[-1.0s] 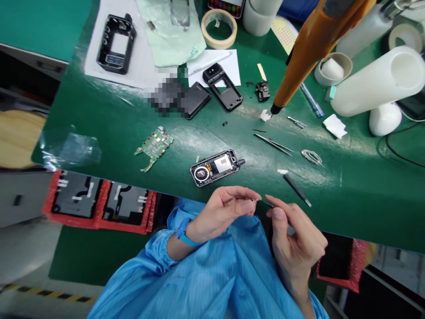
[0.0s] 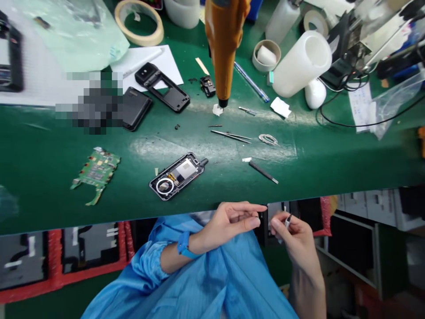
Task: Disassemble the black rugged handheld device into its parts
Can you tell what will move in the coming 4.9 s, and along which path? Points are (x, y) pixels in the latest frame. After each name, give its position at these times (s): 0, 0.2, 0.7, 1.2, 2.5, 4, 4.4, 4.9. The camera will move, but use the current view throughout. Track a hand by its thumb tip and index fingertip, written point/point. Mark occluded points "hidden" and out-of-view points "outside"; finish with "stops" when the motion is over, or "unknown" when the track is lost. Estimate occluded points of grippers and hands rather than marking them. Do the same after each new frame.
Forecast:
white and black pen-shaped knife: (288, 221) (287, 228) (289, 199) (259, 172) (223, 230) (224, 242) stops
tiny dark component: (260, 214) (259, 216) (225, 214) (207, 221) (197, 243) (199, 256) (203, 255) (203, 256)
left hand: (266, 223)/(269, 211) (262, 219)/(265, 215) (228, 218)/(233, 212) (208, 232)/(220, 214) (202, 264)/(205, 232) (213, 276)/(212, 247) (214, 278)/(217, 248) (213, 279)/(216, 248)
right hand: (271, 217)/(270, 229) (269, 224)/(279, 242) (276, 200)/(271, 195) (254, 173)/(247, 165) (204, 239)/(210, 230) (203, 255)/(211, 241) (206, 257)/(214, 241) (206, 258)/(212, 236)

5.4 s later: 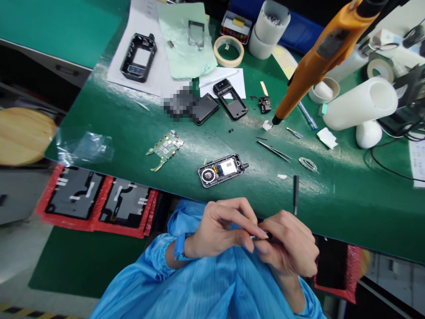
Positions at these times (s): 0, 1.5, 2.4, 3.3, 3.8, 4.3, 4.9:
white and black pen-shaped knife: (269, 237) (268, 238) (284, 228) (323, 201) (311, 190) (318, 188) (318, 186)
tiny dark component: (254, 238) (255, 238) (246, 219) (191, 170) hidden hidden (221, 147)
left hand: (263, 256)/(269, 234) (259, 251)/(266, 235) (244, 220)/(252, 222) (194, 169)/(192, 166) (210, 164)/(211, 164) (214, 165)/(215, 162) (222, 147)/(224, 141)
right hand: (255, 239)/(254, 230) (256, 242)/(258, 233) (263, 231)/(269, 223) (305, 188)/(311, 194) (307, 187)/(305, 181) (315, 184)/(310, 180) (317, 182)/(313, 179)

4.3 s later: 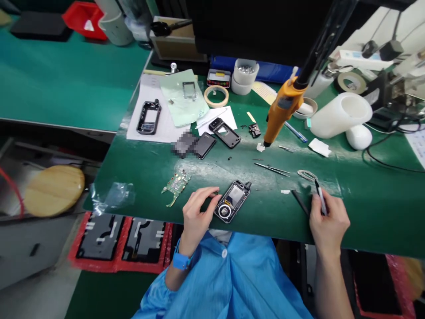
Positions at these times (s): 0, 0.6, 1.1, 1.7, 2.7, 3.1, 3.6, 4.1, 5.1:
black handheld device chassis with round speaker: (232, 201) (232, 201) (232, 201) (232, 201) (232, 201) (236, 200) (258, 207) (230, 233) hidden
flat black pry tool: (300, 203) (300, 203) (300, 203) (300, 203) (293, 200) (284, 205) (299, 188) (329, 191) (263, 191)
left hand: (218, 194)/(219, 191) (223, 175)/(224, 169) (223, 175)/(225, 170) (218, 169)/(221, 169) (280, 273)/(296, 274) (236, 202)/(235, 181) (266, 229)/(256, 179) (231, 228)/(224, 211) unknown
right hand: (315, 194)/(312, 190) (317, 193)/(315, 188) (317, 192)/(319, 188) (319, 192)/(320, 190) (292, 200)/(289, 200) (274, 196)/(271, 195) (278, 182)/(274, 202) (299, 191)/(274, 210) (249, 191)/(242, 190)

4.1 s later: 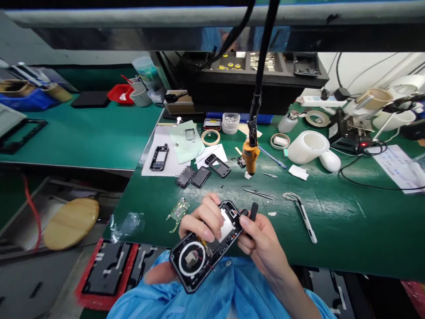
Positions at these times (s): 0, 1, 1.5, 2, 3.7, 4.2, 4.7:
black handheld device chassis with round speaker: (207, 246) (170, 183) hidden hidden (131, 112) (137, 118) (143, 124)
flat black pry tool: (253, 214) (240, 214) (240, 203) (236, 199) stops
metal tweezers: (258, 194) (258, 194) (258, 194) (258, 193) hidden hidden (261, 175)
left hand: (202, 239)/(207, 231) (141, 175)/(166, 160) unknown
right hand: (240, 214)/(242, 228) (233, 215)/(229, 214) (248, 212)/(240, 211) (257, 192)/(261, 197) unknown

